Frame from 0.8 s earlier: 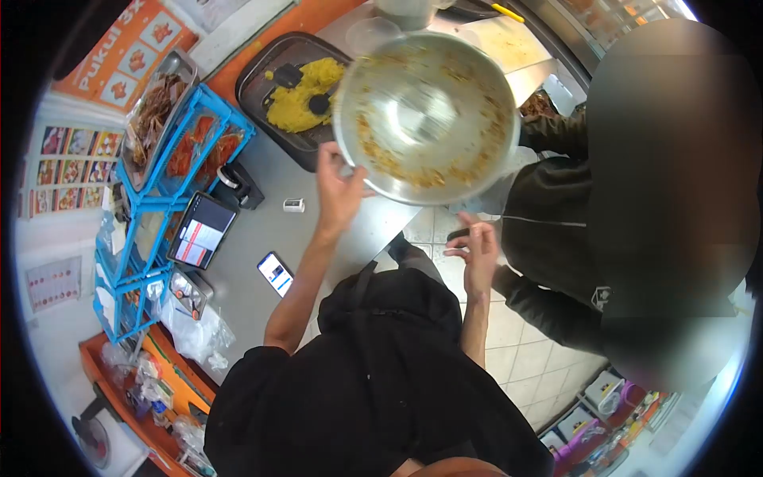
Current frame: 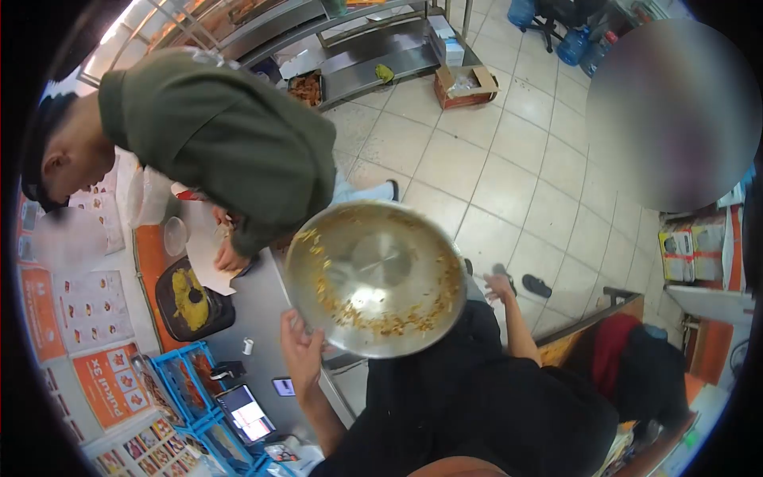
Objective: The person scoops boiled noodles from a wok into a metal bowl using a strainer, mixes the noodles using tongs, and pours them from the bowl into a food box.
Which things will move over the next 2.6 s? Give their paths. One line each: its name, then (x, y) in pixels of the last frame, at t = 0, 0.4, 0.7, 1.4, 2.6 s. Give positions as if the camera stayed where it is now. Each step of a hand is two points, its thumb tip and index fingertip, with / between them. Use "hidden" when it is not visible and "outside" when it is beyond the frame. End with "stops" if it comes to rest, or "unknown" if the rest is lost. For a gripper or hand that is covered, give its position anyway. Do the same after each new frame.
large stainless steel mixing bowl: (376, 278) (483, 116) (465, 32) outside outside
left hand: (321, 329)/(301, 311) (442, 153)/(428, 137) (437, 44)/(426, 39) outside (284, 95)/(289, 93)
right hand: (483, 274)/(486, 282) (544, 160)/(532, 168) (507, 112)/(503, 123) (501, 33)/(499, 46) (436, 27)/(432, 40)

